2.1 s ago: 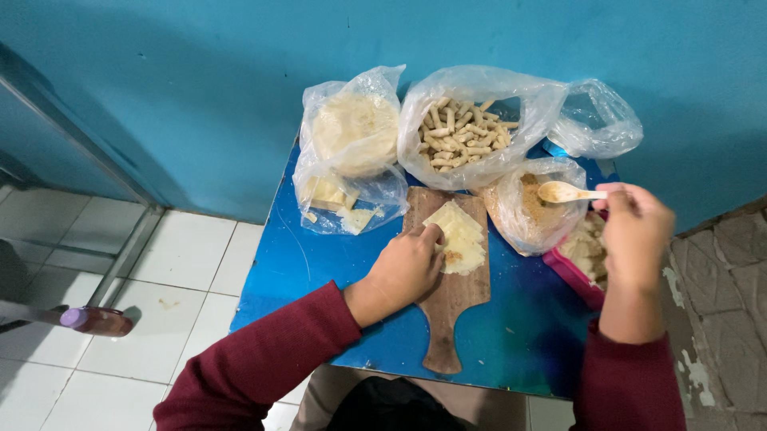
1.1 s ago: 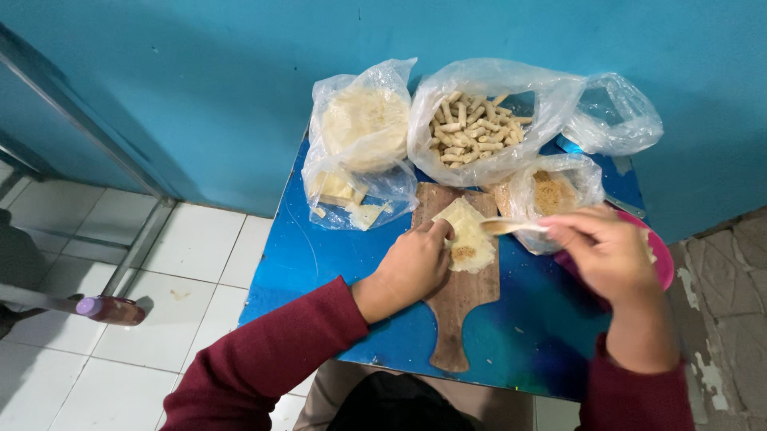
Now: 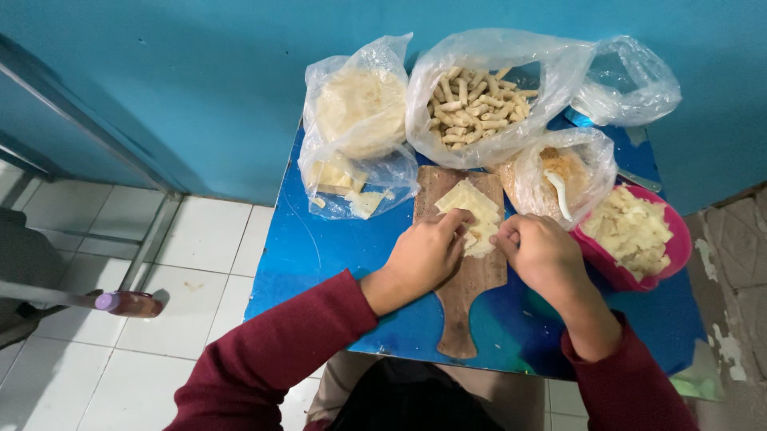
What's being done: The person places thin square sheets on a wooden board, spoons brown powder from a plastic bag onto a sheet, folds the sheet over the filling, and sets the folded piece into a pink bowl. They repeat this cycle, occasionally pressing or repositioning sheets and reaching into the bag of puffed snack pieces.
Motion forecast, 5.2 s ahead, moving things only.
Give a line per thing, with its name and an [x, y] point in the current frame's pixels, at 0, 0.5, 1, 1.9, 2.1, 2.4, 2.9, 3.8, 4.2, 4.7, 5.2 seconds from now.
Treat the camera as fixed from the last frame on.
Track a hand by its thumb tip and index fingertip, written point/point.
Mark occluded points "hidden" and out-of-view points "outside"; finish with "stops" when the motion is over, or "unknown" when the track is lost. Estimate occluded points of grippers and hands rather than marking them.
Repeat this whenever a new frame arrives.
thin pale pastry sheet: [472, 217] [471, 212] [469, 211] [469, 206] [471, 205] [470, 205] [470, 204] [467, 205] [463, 201] [483, 184] hidden
left hand: [463, 239]/[467, 218] [461, 238]/[469, 219] [460, 242]/[467, 232] [465, 231]/[460, 227] [464, 230]/[458, 214] [462, 233]/[463, 230] [461, 219]/[460, 211] [459, 217]/[458, 212] [453, 210]/[444, 194] [454, 216]/[437, 192] [458, 192]/[461, 174]
right hand: [492, 239]/[505, 238] [487, 239]/[492, 236] [490, 237]/[483, 227] [478, 232]/[487, 229] [480, 231]/[488, 221] [477, 234]/[477, 225] [474, 226]/[480, 219] [473, 221]/[478, 211] [479, 212]/[470, 203] [478, 188]/[478, 183] [552, 129]/[562, 117]

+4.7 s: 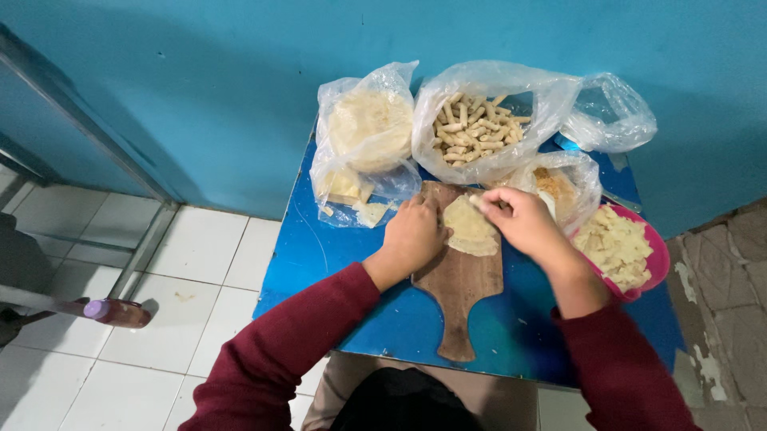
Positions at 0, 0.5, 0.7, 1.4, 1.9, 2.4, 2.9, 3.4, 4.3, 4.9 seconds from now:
small white plastic spoon: [548, 201] [548, 201] [549, 202] [574, 175] [568, 183] [568, 208] [492, 262] [491, 265] [579, 205] [579, 205]
thin pale pastry sheet: [470, 227] [477, 229] [480, 232] [475, 259] [467, 258] [462, 258] [460, 256] [461, 256] [467, 254] [463, 250]
left hand: [451, 231]/[436, 209] [456, 209]/[459, 193] [467, 203]/[469, 186] [455, 248]/[457, 221] [450, 257]/[451, 232] [444, 275]/[440, 265] [441, 274]/[434, 266] [441, 273]/[434, 270] [463, 269]/[463, 257] [455, 274]/[461, 258]
right hand: [475, 206]/[475, 201] [544, 154]/[552, 143] [536, 220]/[556, 200] [574, 154]/[572, 151] [582, 160]/[569, 158] [606, 199]/[595, 204] [527, 262]/[515, 257] [525, 274]/[516, 265] [485, 281]/[495, 272] [484, 265]/[484, 260]

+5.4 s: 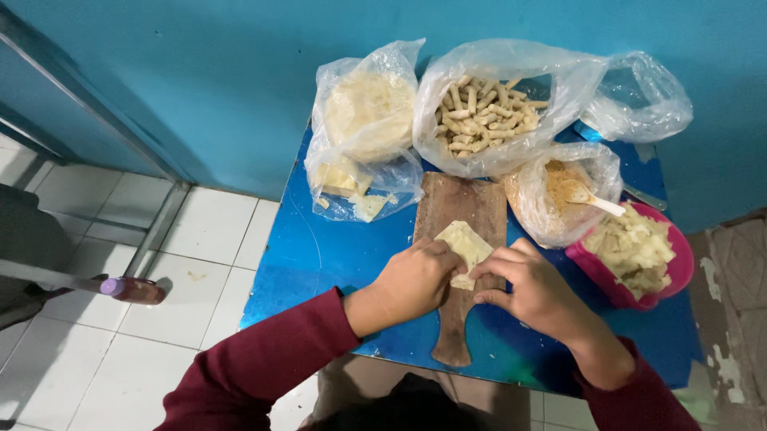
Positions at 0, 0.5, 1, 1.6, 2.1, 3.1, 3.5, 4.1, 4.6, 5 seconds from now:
small white plastic spoon: [596, 200] [596, 200] [596, 200] [596, 200] [596, 200] [596, 200] [596, 200] [600, 198] [603, 197] [595, 182]
thin pale pastry sheet: [465, 251] [467, 246] [466, 244] [464, 244] [466, 245] [463, 236] [466, 221] [504, 157] [533, 106] hidden
left hand: [446, 279]/[461, 272] [463, 270]/[458, 265] [457, 264]/[458, 259] [455, 261]/[457, 253] [455, 269]/[457, 258] [455, 248]/[452, 246] [454, 248]/[448, 225] [458, 247]/[453, 230] [456, 244]/[449, 231] [455, 244]/[447, 232]
right hand: [478, 300]/[477, 278] [475, 276]/[480, 271] [475, 266]/[475, 260] [473, 262]/[475, 256] [467, 273]/[471, 257] [473, 252]/[469, 242] [472, 237]/[468, 223] [521, 164]/[514, 147] [595, 203]/[621, 181] [595, 172]/[602, 167]

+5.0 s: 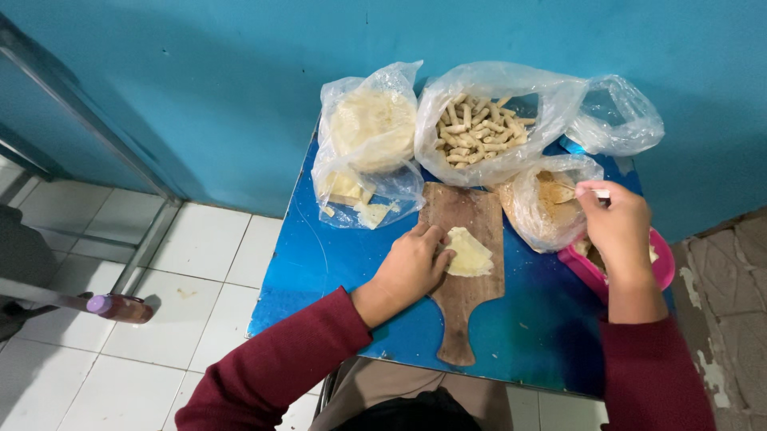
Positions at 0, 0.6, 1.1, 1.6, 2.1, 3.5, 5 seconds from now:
small white plastic spoon: [579, 193] [579, 199] [496, 249] [481, 259] hidden [557, 220] [557, 220]
left hand: [450, 253]/[442, 241] [444, 249]/[435, 243] [443, 260]/[429, 250] [445, 261]/[434, 254] [456, 260]/[452, 246] [457, 267]/[454, 260] [449, 251]/[449, 248]
right hand: [578, 185]/[584, 180] [616, 187]/[606, 188] [525, 246]/[512, 242] [506, 285]/[494, 270] [533, 252]/[546, 221] [474, 276]/[474, 264] [461, 257]/[463, 250]

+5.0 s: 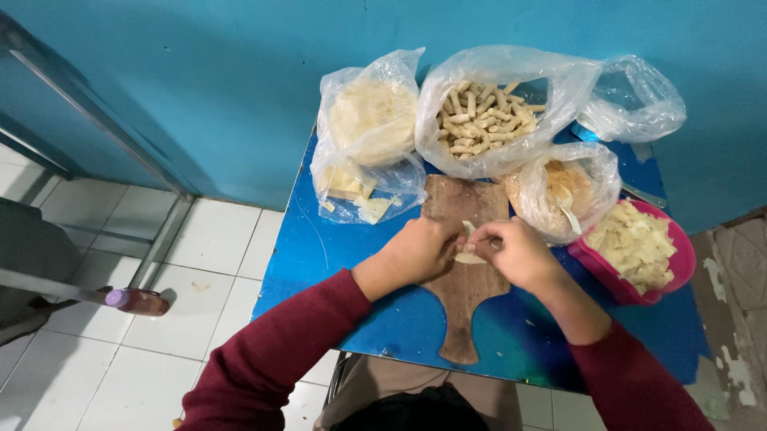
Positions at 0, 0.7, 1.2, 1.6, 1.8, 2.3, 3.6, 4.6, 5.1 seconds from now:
small white plastic spoon: [568, 214] [568, 214] [568, 214] [568, 214] [568, 214] hidden [584, 179] [590, 186] [498, 232]
thin pale pastry sheet: [467, 237] [466, 233] [465, 226] [464, 220] [483, 206] hidden hidden hidden hidden
left hand: [457, 244]/[456, 241] [454, 242]/[452, 238] [456, 232]/[454, 231] [451, 234]/[451, 225] [453, 237]/[452, 224] [456, 231]/[465, 219] [449, 221]/[453, 195] [451, 247]/[443, 223] [444, 245]/[435, 235]
right hand: [470, 250]/[471, 243] [471, 241]/[469, 237] [476, 235]/[469, 228] [476, 233]/[469, 219] [482, 212]/[479, 201] [564, 139]/[579, 108] [577, 175]/[579, 170] [632, 182]/[616, 179] [529, 227]/[512, 226]

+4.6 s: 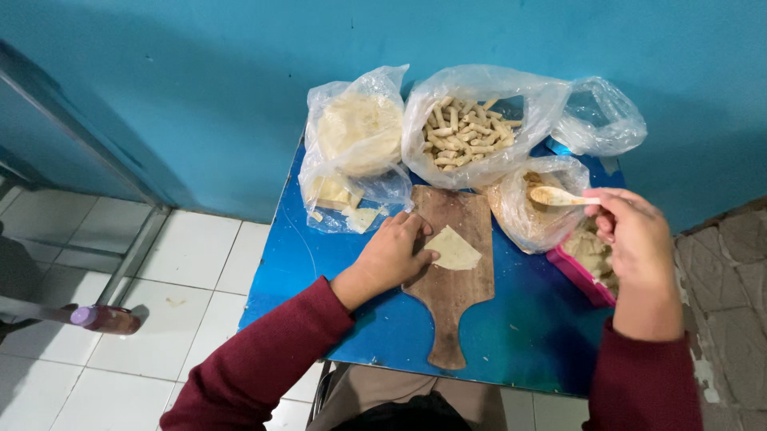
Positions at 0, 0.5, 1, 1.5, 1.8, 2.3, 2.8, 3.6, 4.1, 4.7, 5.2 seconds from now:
small white plastic spoon: [563, 198] [479, 241] [476, 242] [471, 244] [470, 244] [480, 232] [547, 211] stops
left hand: [435, 257]/[427, 233] [428, 254]/[419, 245] [429, 249]/[427, 242] [431, 253]/[430, 239] [430, 252]/[429, 240] [429, 252]/[430, 239] [442, 248]/[433, 236] [444, 254]/[444, 242] [445, 260]/[447, 256] [453, 253]/[444, 247] [446, 245]/[437, 232]
right hand: [600, 193]/[586, 191] [508, 237]/[492, 235] [501, 247]/[487, 240] [496, 248]/[483, 243] [495, 248]/[483, 242] [506, 239]/[495, 233] [554, 216]/[567, 196] [477, 246]/[475, 238] [470, 253]/[470, 243] [470, 256]/[472, 249] [462, 244]/[469, 232]

